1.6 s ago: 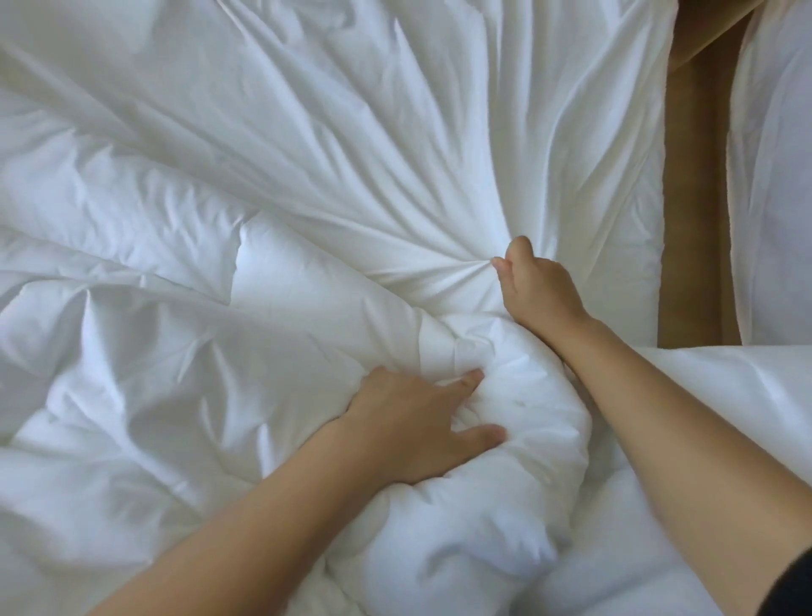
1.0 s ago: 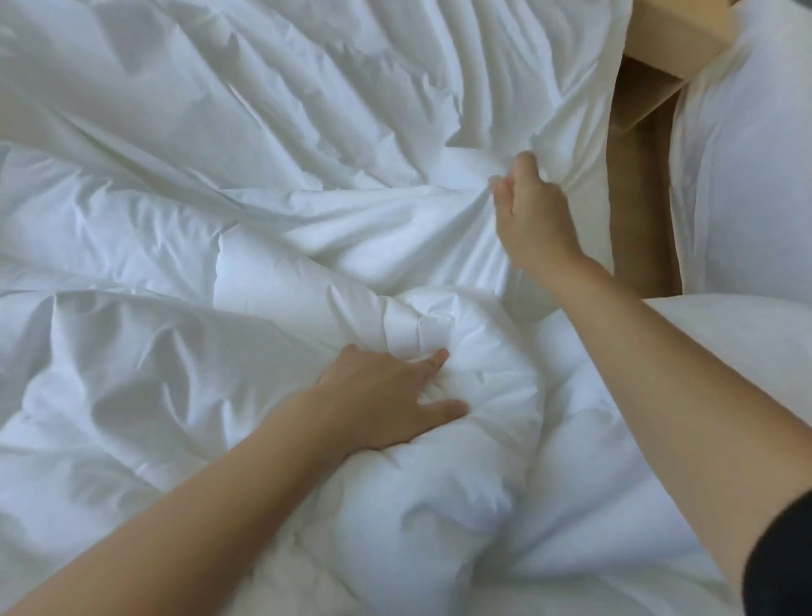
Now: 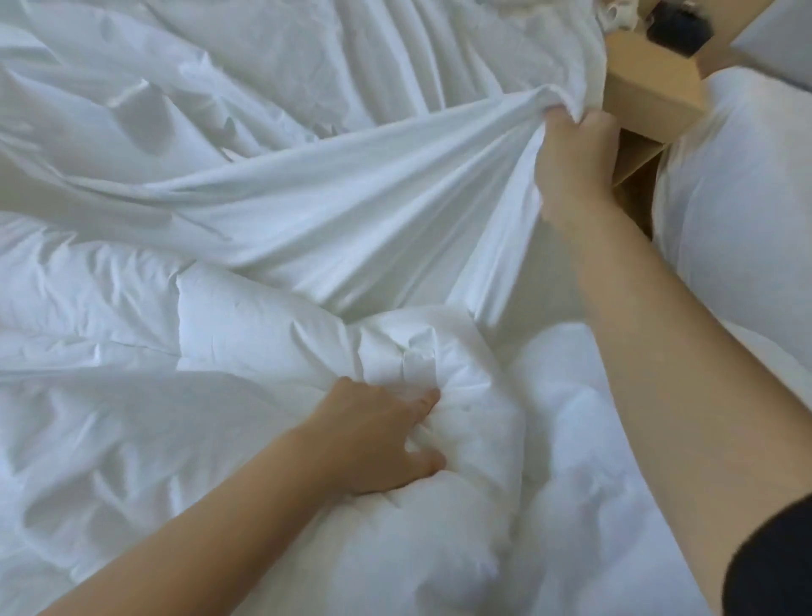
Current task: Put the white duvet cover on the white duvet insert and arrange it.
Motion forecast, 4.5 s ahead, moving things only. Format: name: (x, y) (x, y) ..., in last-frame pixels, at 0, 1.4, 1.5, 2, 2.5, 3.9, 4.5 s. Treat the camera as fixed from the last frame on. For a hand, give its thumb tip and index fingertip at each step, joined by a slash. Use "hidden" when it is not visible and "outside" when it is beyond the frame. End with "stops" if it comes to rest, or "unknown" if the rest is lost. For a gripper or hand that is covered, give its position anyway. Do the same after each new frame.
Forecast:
white duvet cover: (368, 171) (323, 110) (312, 118) (323, 138) (349, 49) (431, 157) (398, 165)
white quilted duvet insert: (279, 425) (324, 431) (331, 429) (326, 443) stops
left hand: (451, 440)/(452, 368) (414, 327)/(405, 287) (399, 302)/(393, 266) (381, 233)/(333, 174) outside (573, 311)/(538, 253) (477, 303)/(464, 289)
right hand: (551, 104)/(539, 124) (422, 7)/(427, 11) (404, 81)/(400, 80) (380, 156)/(370, 177) (522, 88)/(513, 106) (604, 346)/(586, 316) (574, 337)/(591, 303)

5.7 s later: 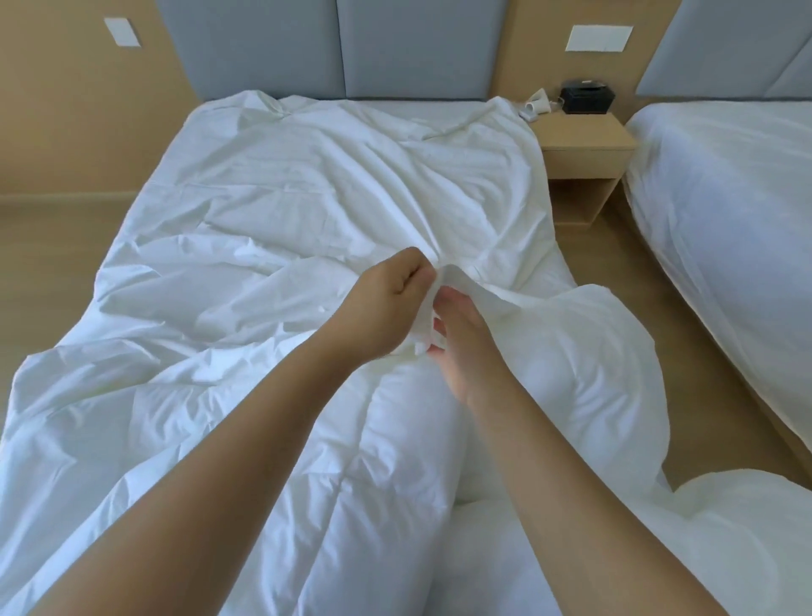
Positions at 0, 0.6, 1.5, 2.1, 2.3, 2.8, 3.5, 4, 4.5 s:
white duvet cover: (336, 260) (322, 283) (314, 311) (329, 297) (333, 292) (344, 261) (338, 246) (337, 262) (339, 262)
left hand: (422, 265)/(418, 294) (358, 348)/(355, 357) (381, 385)/(383, 403) (370, 318)/(387, 336) (390, 365)/(368, 348) (410, 289)/(423, 298) (429, 244)/(447, 260) (414, 244)/(419, 257) (398, 308)/(396, 295)
right hand: (419, 289)/(421, 287) (496, 307)/(485, 301) (411, 394)/(404, 381) (464, 342)/(434, 343) (419, 392)/(430, 399) (469, 321)/(468, 324) (464, 319)/(475, 333) (490, 308)/(461, 288) (518, 324)/(511, 332)

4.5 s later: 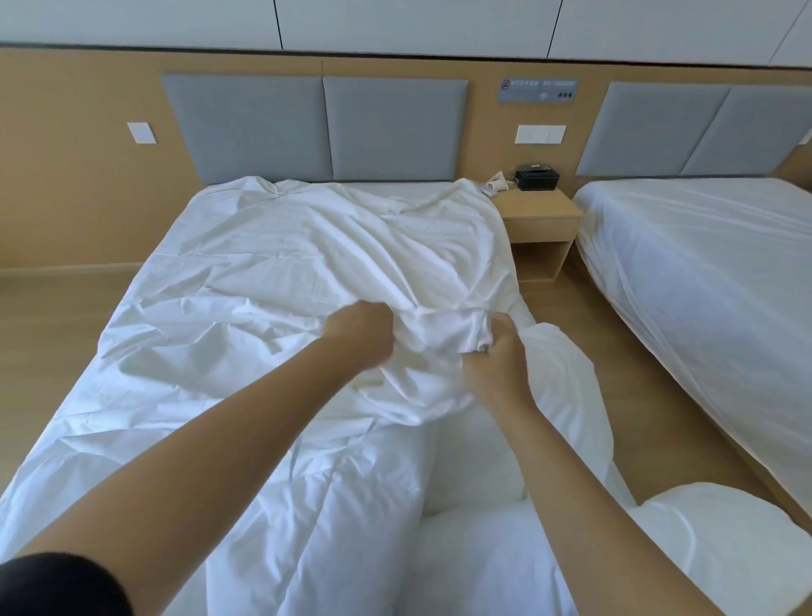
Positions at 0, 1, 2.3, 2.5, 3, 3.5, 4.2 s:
white duvet cover: (336, 298) (335, 325) (343, 323) (353, 332) (391, 354) (504, 379) (528, 330)
left hand: (380, 333)/(379, 324) (420, 358)/(391, 400) (408, 312)/(418, 308) (436, 321)/(455, 330) (446, 375)/(468, 381) (540, 371)/(554, 379) (557, 362)/(582, 359)
right hand: (468, 338)/(461, 341) (442, 350)/(452, 355) (455, 363)/(452, 361) (470, 363)/(469, 363) (486, 408)/(489, 402) (570, 449)/(572, 432) (550, 347)/(527, 371)

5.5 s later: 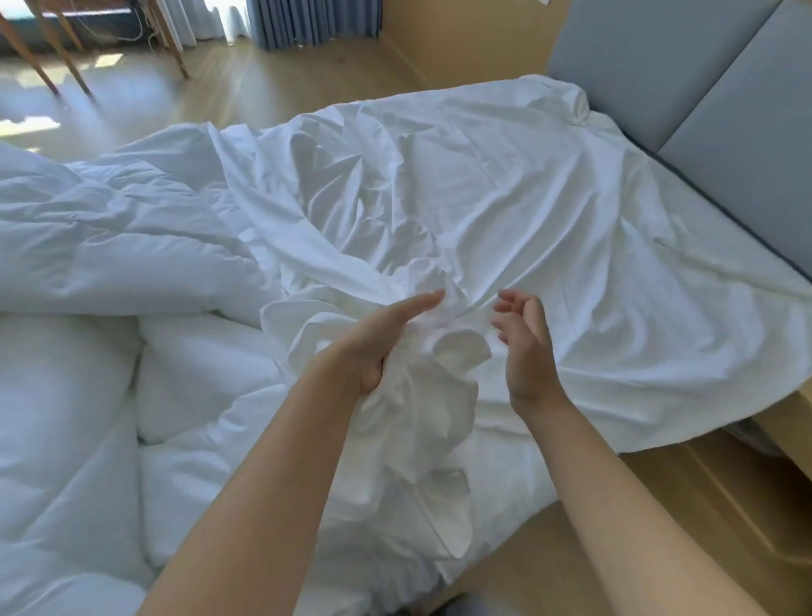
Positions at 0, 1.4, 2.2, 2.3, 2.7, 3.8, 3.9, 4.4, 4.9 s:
white duvet cover: (450, 273) (502, 239) (475, 260) (477, 264) (478, 271) (540, 271) (546, 273) (535, 286) (529, 294)
left hand: (447, 304)/(454, 327) (500, 324)/(491, 321) (484, 328)/(484, 330) (486, 335)/(485, 331) (497, 382)/(504, 371) (589, 348)/(558, 338) (541, 335)/(553, 349) (537, 355)/(540, 344) (540, 339)/(540, 352)
right hand: (487, 308)/(490, 291) (477, 191)/(506, 216) (451, 345)/(430, 331) (452, 334)/(438, 341) (476, 241)/(492, 252) (529, 329)/(524, 329) (545, 319)/(539, 315) (547, 347)/(538, 345) (519, 373)/(519, 382)

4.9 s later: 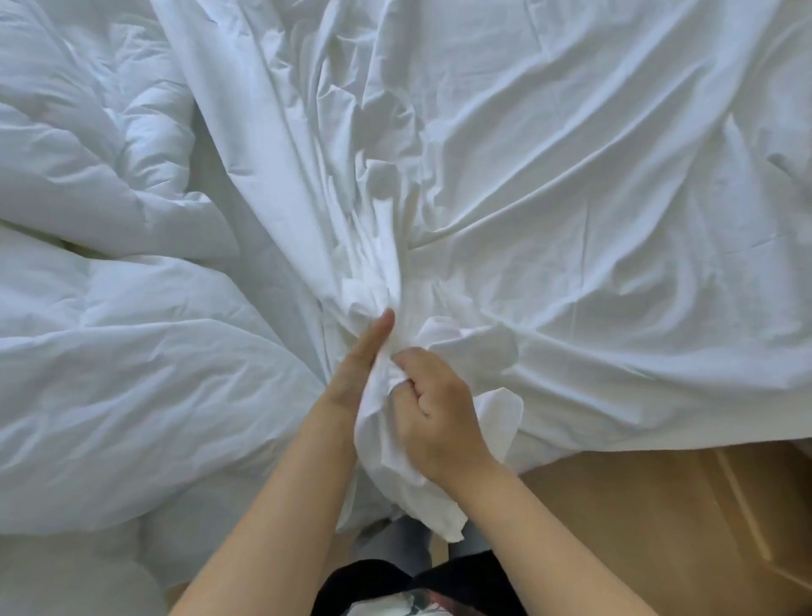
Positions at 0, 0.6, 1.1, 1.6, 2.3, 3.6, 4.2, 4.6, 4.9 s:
white duvet cover: (444, 241) (441, 231) (459, 236) (479, 208) (722, 38) outside outside outside outside
left hand: (428, 326)/(445, 339) (408, 334)/(420, 320) (421, 326)/(414, 320) (407, 315)/(442, 302) (644, 140)/(657, 166) (749, 68)/(784, 58) outside outside outside
right hand: (400, 367)/(387, 384) (480, 289)/(478, 318) (414, 350)/(425, 326) (516, 248)/(498, 223) (610, 176)/(623, 221) outside (761, 37)/(789, 41) (738, 137)/(740, 158) outside

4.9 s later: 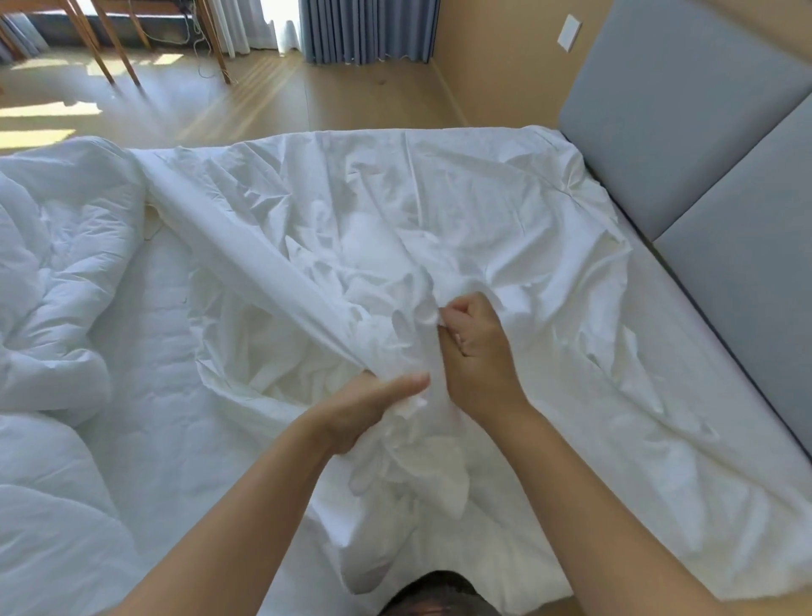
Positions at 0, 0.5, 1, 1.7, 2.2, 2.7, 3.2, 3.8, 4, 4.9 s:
white duvet cover: (412, 311) (424, 313) (419, 313) (403, 295) (405, 308) (405, 312) (409, 310) (411, 304) (414, 311) (430, 319)
left hand: (443, 393)/(447, 366) (420, 358)/(422, 352) (436, 386)/(441, 355) (388, 337)/(400, 324) (422, 382)/(427, 353) (440, 417)/(437, 401) (404, 370)/(416, 373) (405, 361)/(412, 352) (408, 349)/(411, 348) (462, 419)/(471, 405)
right hand: (425, 314)/(419, 330) (434, 396)/(428, 360) (383, 277)/(375, 295) (382, 343)/(391, 342) (354, 282)/(350, 298) (437, 275)/(434, 298) (415, 361)/(415, 379) (397, 342)/(426, 338) (425, 366)/(457, 385) (382, 267)/(431, 296)

